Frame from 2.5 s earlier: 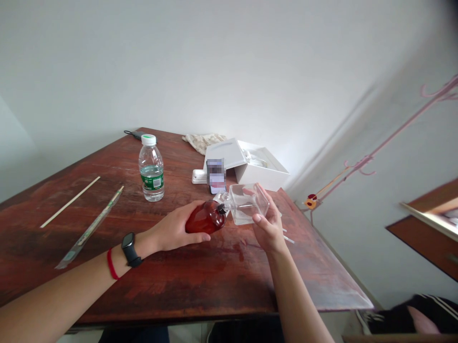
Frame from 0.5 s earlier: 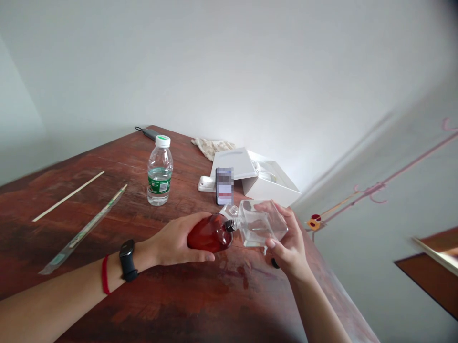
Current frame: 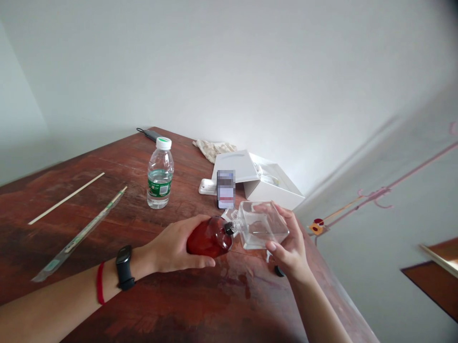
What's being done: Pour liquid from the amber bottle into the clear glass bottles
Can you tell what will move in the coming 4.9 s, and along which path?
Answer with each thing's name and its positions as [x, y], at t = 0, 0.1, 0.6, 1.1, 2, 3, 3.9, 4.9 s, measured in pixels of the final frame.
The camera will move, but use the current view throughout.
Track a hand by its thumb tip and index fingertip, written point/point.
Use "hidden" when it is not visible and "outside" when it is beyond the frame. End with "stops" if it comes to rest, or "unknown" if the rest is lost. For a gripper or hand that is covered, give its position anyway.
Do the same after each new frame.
right hand: [266, 242]/[272, 207] [267, 242]/[272, 208] [270, 250]/[277, 213] [271, 253]/[279, 211] [270, 250]/[284, 208] [270, 250]/[278, 206] stops

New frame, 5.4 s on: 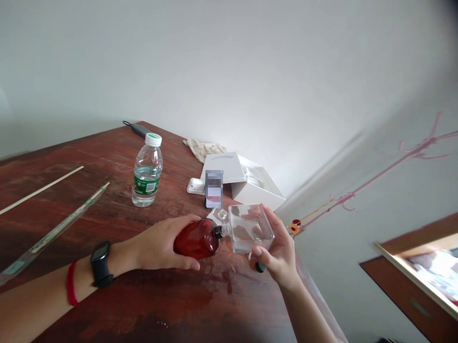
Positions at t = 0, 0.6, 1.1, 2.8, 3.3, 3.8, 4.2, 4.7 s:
amber bottle: [198, 239] [196, 240] [194, 238] [184, 234] stops
large square clear glass bottle: [250, 229] [248, 231] [244, 227] [216, 211] [213, 210] [217, 213] [224, 226] [237, 229]
left hand: [202, 273]/[207, 228] [197, 277]/[208, 229] [195, 279]/[207, 231] [176, 281]/[201, 229] [174, 279]/[200, 229] [174, 279]/[199, 231] [175, 276]/[201, 229] [177, 275]/[196, 231]
right hand: [252, 249]/[261, 208] [252, 250]/[260, 210] [248, 243]/[254, 203] [218, 229]/[218, 185] [216, 227]/[212, 184] [219, 228]/[222, 188] [221, 240]/[231, 203] [232, 247]/[244, 218]

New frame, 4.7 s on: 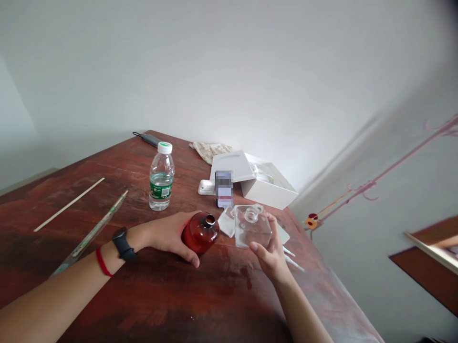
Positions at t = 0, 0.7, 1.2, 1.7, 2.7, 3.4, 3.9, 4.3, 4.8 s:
amber bottle: [200, 233] [195, 211] [198, 210] [197, 209] [196, 212] [199, 216] stops
large square clear glass bottle: [252, 227] [228, 256] [212, 262] stops
left hand: [199, 272]/[212, 230] [207, 222]/[199, 210] [211, 211]/[200, 207] [207, 207]/[198, 207] [209, 213]/[202, 208] [214, 224]/[204, 206] [215, 227]/[207, 210] stops
right hand: [249, 244]/[258, 215] [235, 287]/[233, 239] [212, 296]/[216, 245] [211, 295]/[210, 239] [235, 238]/[224, 235] [232, 237]/[225, 243] stops

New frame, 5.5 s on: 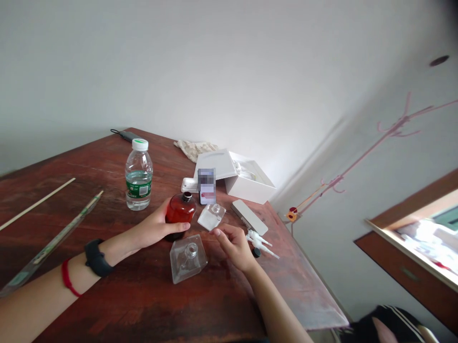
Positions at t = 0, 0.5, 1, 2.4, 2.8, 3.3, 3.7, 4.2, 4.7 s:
small square clear glass bottle: [211, 216] [211, 216] [211, 216] [211, 216] [211, 216] [211, 216] [211, 216] [221, 215] [227, 214]
right hand: [213, 230]/[213, 242] [220, 226]/[217, 237] [218, 228]/[216, 238] [212, 231]/[211, 240] [219, 224]/[223, 213] [214, 226]/[226, 205] [213, 225]/[224, 204] [222, 218]/[231, 205] [227, 218]/[238, 205]

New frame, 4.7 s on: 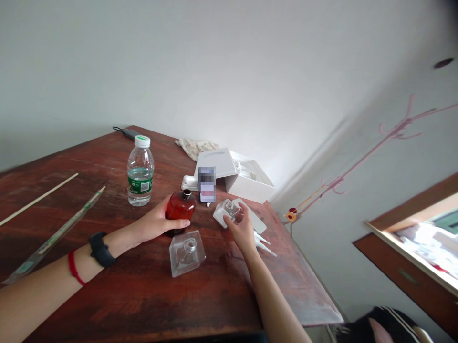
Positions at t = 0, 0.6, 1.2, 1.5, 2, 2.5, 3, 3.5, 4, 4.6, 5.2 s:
amber bottle: [180, 212] [180, 211] [173, 198] [176, 200] [190, 219] [205, 208] [223, 199] [245, 198] [234, 210] [225, 217] [228, 218]
large square clear glass bottle: [188, 253] [188, 253] [188, 253] [188, 253] [188, 253] [188, 253] [188, 253] [191, 240] [190, 230] stops
left hand: [191, 223]/[187, 204] [192, 223]/[188, 204] [188, 206]/[179, 192] [191, 208]/[182, 192] [201, 240]/[193, 195] [195, 242]/[187, 202] [189, 292]/[200, 220] [185, 257]/[196, 221] [193, 229]/[196, 219] [192, 229]/[194, 221] [192, 235]/[194, 221]
right hand: [226, 216]/[237, 203] [238, 209]/[244, 203] [231, 211]/[230, 209] [208, 210]/[210, 199] [182, 251]/[197, 200] [199, 225]/[217, 194] [210, 209]/[226, 194] [233, 203]/[246, 192] [225, 219]/[234, 199] [214, 226]/[225, 202] [220, 228]/[229, 203]

